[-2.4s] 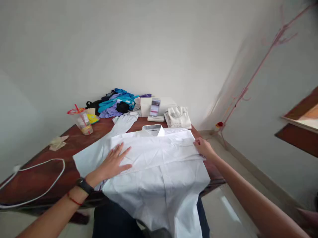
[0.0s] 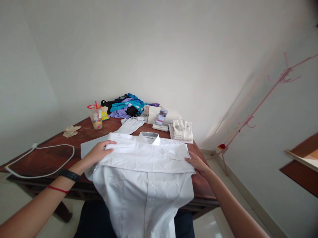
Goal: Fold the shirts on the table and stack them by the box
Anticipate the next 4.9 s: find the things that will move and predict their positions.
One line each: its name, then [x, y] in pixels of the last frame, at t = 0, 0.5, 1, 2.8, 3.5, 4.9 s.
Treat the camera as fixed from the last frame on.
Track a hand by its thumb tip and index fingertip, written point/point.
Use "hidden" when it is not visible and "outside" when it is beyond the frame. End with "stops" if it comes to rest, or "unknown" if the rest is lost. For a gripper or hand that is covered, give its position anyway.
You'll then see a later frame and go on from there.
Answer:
white collared shirt: [147, 172] [134, 168] [133, 167] [123, 175] [126, 165] [134, 164]
left hand: [116, 149]/[116, 144] [98, 148]/[99, 143] [147, 134]/[150, 138] unknown
right hand: [184, 158]/[182, 153] [170, 146]/[169, 139] [160, 141]/[159, 131] [152, 207]/[158, 208] [154, 162]/[156, 154] [161, 175]/[160, 170]

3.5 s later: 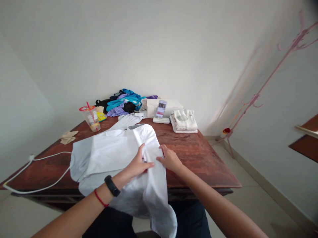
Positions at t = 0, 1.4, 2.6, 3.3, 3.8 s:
white collared shirt: [129, 165] [137, 163] [136, 152] [134, 151] [152, 155]
left hand: [155, 163]/[144, 144] [143, 128]/[140, 126] [146, 123]/[144, 124] [136, 107]/[134, 107] [131, 115]/[129, 108]
right hand: [158, 158]/[159, 149] [167, 171]/[166, 166] [167, 169]/[165, 165] [173, 172]/[170, 172] [186, 141]/[184, 136]

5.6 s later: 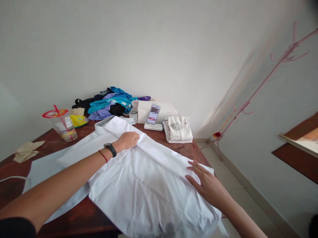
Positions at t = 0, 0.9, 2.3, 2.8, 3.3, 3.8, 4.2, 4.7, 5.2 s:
left hand: [137, 138]/[140, 139] [130, 132]/[130, 125] [124, 132]/[125, 125] [124, 132]/[125, 125] [123, 131]/[125, 125] [123, 129]/[122, 121] [123, 130]/[121, 123] [127, 132]/[127, 122] outside/[142, 222]
right hand: [187, 177]/[185, 171] [179, 171]/[181, 159] [150, 153]/[154, 145] [187, 172]/[190, 162] [195, 175]/[199, 165] [195, 176]/[199, 165] [196, 178]/[199, 166] [196, 176]/[199, 165] [202, 176]/[203, 167]

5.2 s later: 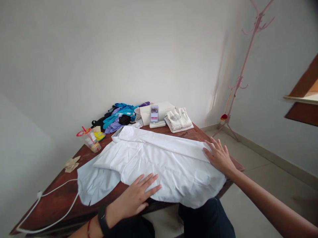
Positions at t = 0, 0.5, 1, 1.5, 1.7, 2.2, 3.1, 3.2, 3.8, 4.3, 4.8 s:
white collared shirt: [157, 162] [158, 163] [156, 161] [156, 160] [156, 159] [155, 158] [166, 159] [167, 159] [169, 160] [167, 159] [166, 160]
left hand: [145, 205]/[162, 187] [155, 182]/[161, 179] [144, 183]/[153, 174] [110, 171]/[117, 162] [106, 169]/[116, 161] [103, 162]/[108, 159] [127, 149]/[125, 149] [128, 150]/[126, 150] [129, 143]/[129, 140] [154, 158]/[154, 147] [154, 158]/[154, 148]
right hand: [205, 149]/[205, 143] [165, 201]/[159, 179] [197, 188]/[188, 182] [209, 194]/[201, 185] [212, 193]/[206, 190] [221, 199]/[213, 194] [230, 165]/[233, 172] [231, 166]/[236, 175] [232, 167]/[240, 176] [232, 166]/[244, 166] unknown

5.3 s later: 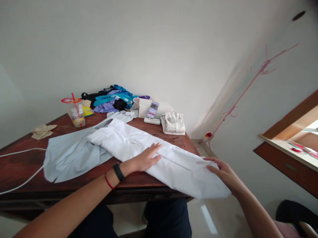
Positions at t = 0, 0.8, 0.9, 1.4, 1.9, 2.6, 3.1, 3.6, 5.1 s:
white collared shirt: [152, 155] [139, 148] [140, 147] [143, 147] [145, 148] [147, 150] [146, 149] [144, 150] [151, 159]
left hand: [161, 156]/[163, 146] [155, 140]/[158, 146] [159, 144]/[161, 146] [161, 149]/[161, 144] [156, 148]/[155, 140] [161, 189]/[166, 166] [166, 184]/[168, 164] [163, 174]/[165, 157] [146, 185]/[153, 169]
right hand: [206, 165]/[202, 160] [151, 147]/[150, 140] [159, 144]/[156, 139] [176, 142]/[172, 141] [175, 138]/[173, 142] [174, 140]/[172, 143] [166, 141]/[163, 136] [156, 146]/[154, 140] [174, 148]/[167, 144]

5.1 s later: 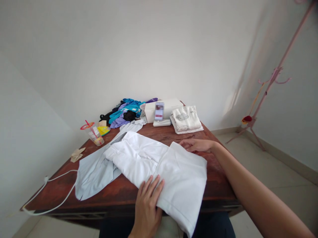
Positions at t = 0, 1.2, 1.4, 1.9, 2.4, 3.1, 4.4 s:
white collared shirt: [160, 169] [141, 157] [142, 157] [142, 160] [139, 162] [137, 160] [150, 171]
left hand: [160, 201]/[164, 181] [136, 169]/[148, 164] [141, 172]/[146, 164] [140, 174]/[147, 161] [124, 160]/[133, 152] [126, 170]/[137, 158] [127, 190]/[140, 180]
right hand: [185, 153]/[177, 148] [170, 143]/[171, 149] [170, 142]/[170, 146] [173, 142]/[164, 141] [170, 169]/[165, 141] [163, 150]/[163, 146] [174, 147]/[174, 150]

